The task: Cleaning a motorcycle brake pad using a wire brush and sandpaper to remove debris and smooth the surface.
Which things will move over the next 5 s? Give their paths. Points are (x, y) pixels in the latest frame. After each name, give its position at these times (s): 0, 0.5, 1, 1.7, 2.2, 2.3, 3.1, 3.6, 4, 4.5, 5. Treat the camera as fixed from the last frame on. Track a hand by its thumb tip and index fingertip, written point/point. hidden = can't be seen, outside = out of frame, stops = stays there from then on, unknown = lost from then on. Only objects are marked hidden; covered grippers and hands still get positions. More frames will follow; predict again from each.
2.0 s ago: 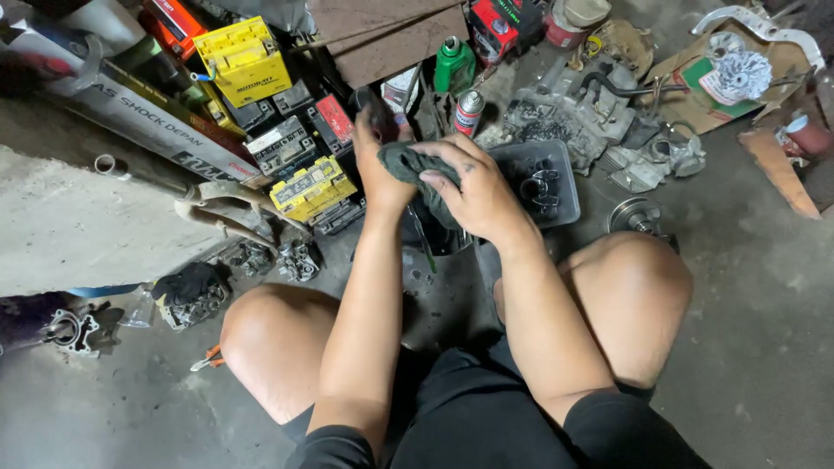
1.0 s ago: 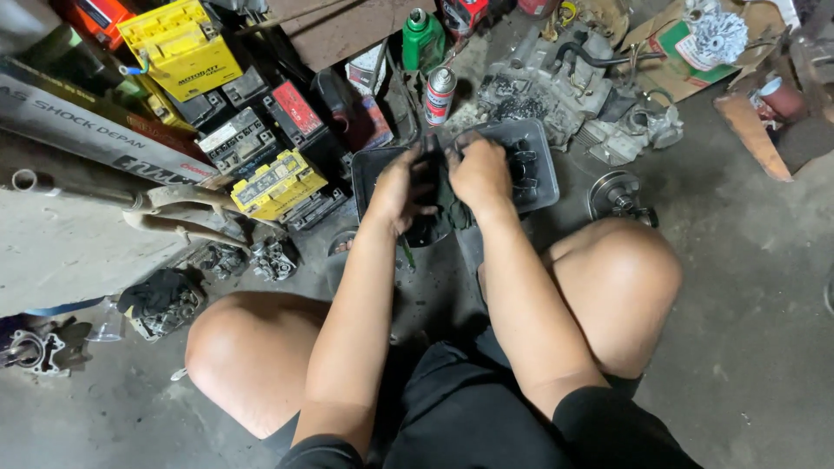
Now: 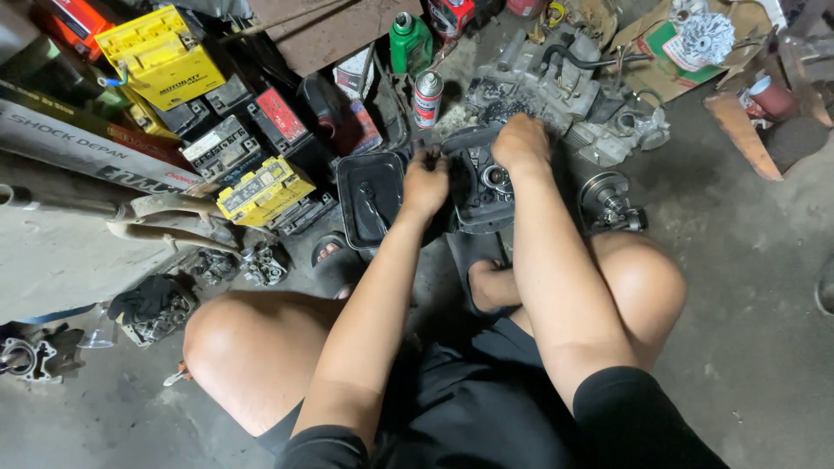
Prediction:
grey brake pad: hidden hidden hidden (479, 107) (411, 129) (404, 131) (386, 121) (372, 117) (364, 122) stops
left hand: (444, 155)/(441, 151) (443, 158)/(437, 149) (440, 161)/(438, 150) (432, 140)/(431, 131) (440, 152)/(432, 148) (432, 155)/(428, 152) (395, 149)/(399, 149) (383, 142)/(391, 140) (377, 151)/(385, 150) stops
right hand: (506, 141)/(513, 135) (490, 155)/(491, 153) (502, 134)/(499, 140) (513, 112)/(514, 113) (443, 141)/(450, 144) (437, 142)/(444, 145) (404, 156)/(409, 153) (416, 196)/(412, 164) (427, 209)/(414, 167) (432, 200)/(414, 169) (426, 214)/(418, 195)

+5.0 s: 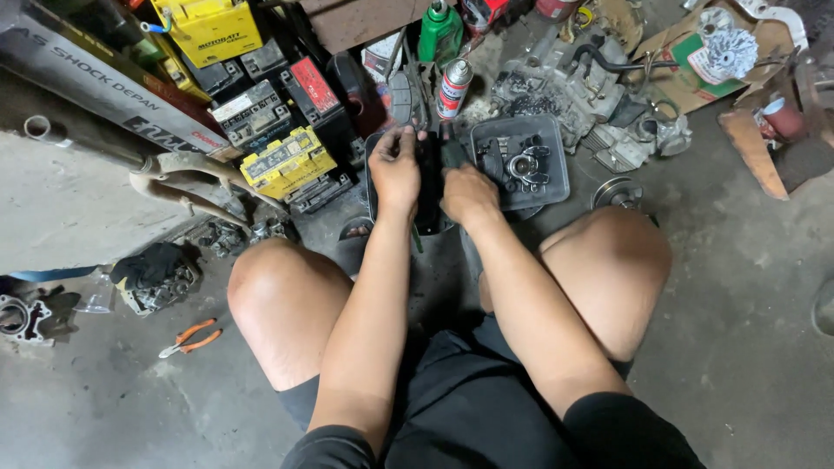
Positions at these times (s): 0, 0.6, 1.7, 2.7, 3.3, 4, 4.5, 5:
grey brake pad: (401, 100) (397, 99) (396, 106) (393, 109) (424, 105) (432, 86) (433, 125) (429, 115)
wire brush with dark flat handle: (451, 147) (444, 134) hidden hidden (453, 112) (446, 106) (492, 79) (503, 82)
left hand: (409, 128)/(415, 127) (406, 126)/(412, 125) (405, 134)/(411, 133) (403, 136)/(409, 134) (429, 136)/(435, 128) (432, 119)/(437, 118) (402, 138)/(412, 154) (379, 119)/(403, 117)
right hand: (448, 198)/(441, 179) (456, 171)/(444, 144) (441, 135)/(448, 114) (443, 102)/(453, 104) (471, 86)/(476, 82) (432, 136)/(434, 123) (472, 111)/(473, 104) (466, 121)/(476, 107)

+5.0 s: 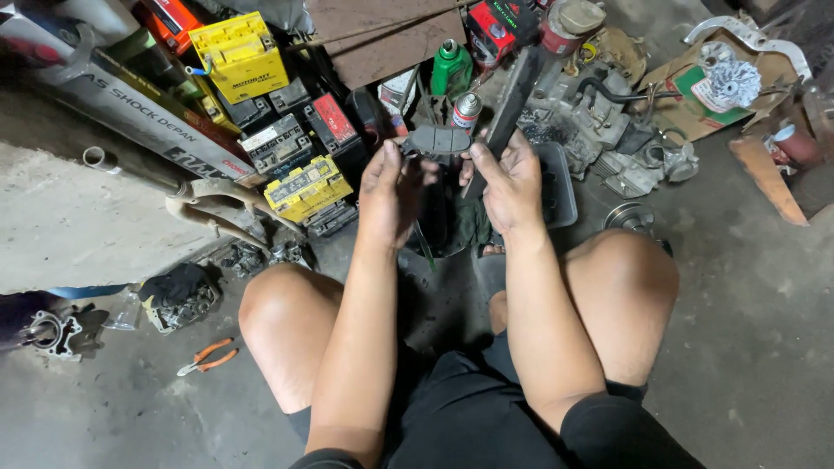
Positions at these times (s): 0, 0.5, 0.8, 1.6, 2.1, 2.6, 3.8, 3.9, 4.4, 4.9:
grey brake pad: (439, 141) (423, 151) (413, 152) (407, 152) (419, 157) stops
wire brush with dark flat handle: (508, 111) (478, 138) (462, 134) (449, 177) (450, 162) (466, 140) (467, 205) (467, 206) (473, 206) (478, 207)
left hand: (394, 145)/(415, 143) (367, 151)/(429, 137) (359, 141)/(422, 127) (370, 138)/(423, 133) (384, 134)/(436, 133) (381, 135)/(434, 132) (369, 140)/(419, 134) stops
right hand: (474, 146)/(483, 134) (447, 162)/(458, 142) (441, 163)/(451, 157) (464, 184)/(463, 175) (458, 166)/(460, 156) (477, 153)/(481, 148) (476, 241)/(476, 246) (476, 240)/(478, 245) (481, 242)/(484, 248) (469, 230)/(494, 236)

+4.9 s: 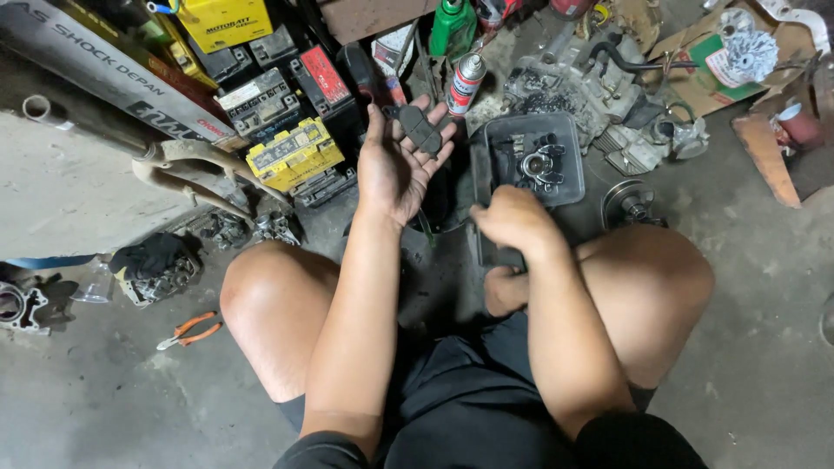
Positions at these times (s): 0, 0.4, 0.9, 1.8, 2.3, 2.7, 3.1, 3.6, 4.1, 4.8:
grey brake pad: (420, 129) (418, 127) (414, 127) (418, 114) (426, 116) (429, 116) (432, 114) (434, 117) (437, 116) (425, 116)
wire brush with dark flat handle: (481, 182) (484, 151) (449, 141) (472, 153) (480, 155) (487, 138) stops
left hand: (371, 104)/(428, 100) (360, 102)/(425, 97) (381, 102)/(434, 101) (373, 91)/(432, 82) (381, 94)/(442, 87) (386, 92)/(448, 88) (390, 90)/(451, 86) (393, 92)/(454, 91) (399, 93)/(459, 92) (383, 92)/(449, 89)
right hand: (471, 208)/(496, 214) (497, 159)/(458, 156) (475, 151)/(464, 157) (502, 152)/(489, 146) (511, 150)/(498, 143) (519, 135)/(507, 127) (523, 139)/(507, 131) (514, 136)/(501, 127) (507, 140)/(492, 130) (515, 137)/(504, 125)

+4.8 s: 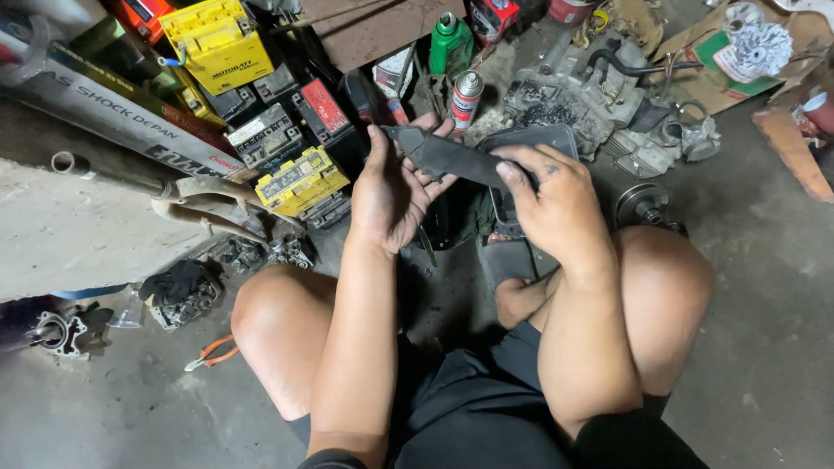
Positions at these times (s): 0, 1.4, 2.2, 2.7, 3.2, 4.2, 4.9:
grey brake pad: (413, 145) (419, 159) (445, 179) (446, 189) (439, 186) (448, 125) (410, 106)
wire brush with dark flat handle: (469, 163) (478, 164) (490, 141) (480, 141) (474, 149) (557, 114) (513, 107)
left hand: (370, 125)/(435, 116) (379, 127)/(436, 120) (439, 150)/(473, 159) (444, 156)/(471, 168) (442, 157)/(468, 177) (465, 167)/(446, 147) (416, 143)/(417, 142)
right hand: (500, 161)/(489, 149) (507, 162)/(499, 158) (517, 143)/(512, 133) (509, 140)/(497, 133) (504, 150)/(497, 142) (498, 135)/(496, 132) (511, 132)/(502, 116)

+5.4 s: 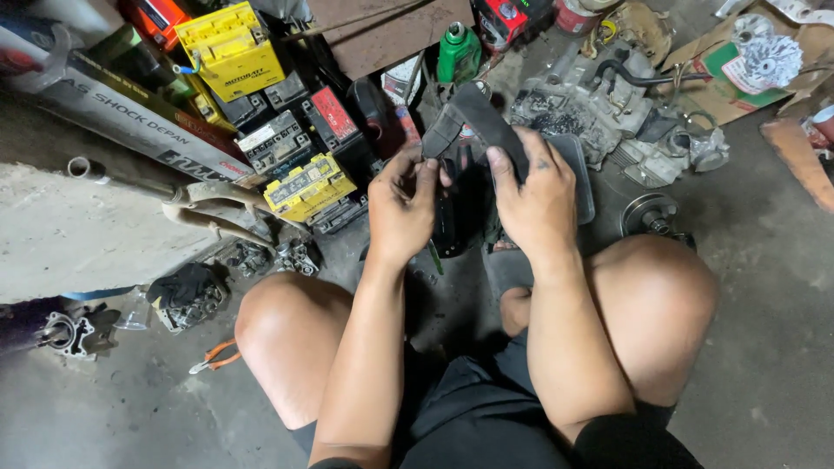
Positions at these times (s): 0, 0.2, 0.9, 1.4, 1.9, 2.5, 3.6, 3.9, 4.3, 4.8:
grey brake pad: (443, 132) (444, 139) (457, 140) (455, 140) (440, 149) (420, 158) (403, 150) (395, 148) (394, 148) (405, 154)
wire brush with dark flat handle: (495, 132) (475, 138) (524, 112) (550, 118) (468, 139) (472, 157) (465, 162) (467, 160) (466, 161) (468, 169)
left hand: (429, 161)/(440, 163) (429, 160)/(443, 154) (427, 164)/(443, 158) (415, 158)/(424, 140) (404, 149)/(421, 137) (380, 146)/(399, 137) (364, 147)/(382, 137) (356, 148)/(373, 136) (355, 146)/(373, 135) (369, 147)/(384, 140)
right hand: (494, 149)/(510, 126) (473, 156)/(489, 129) (517, 131)/(520, 127) (499, 135)/(498, 140) (471, 154)/(471, 113) (472, 170)/(472, 135) (466, 182)/(469, 144) (471, 180)/(475, 145) (471, 180)/(476, 144) (464, 185)/(464, 149)

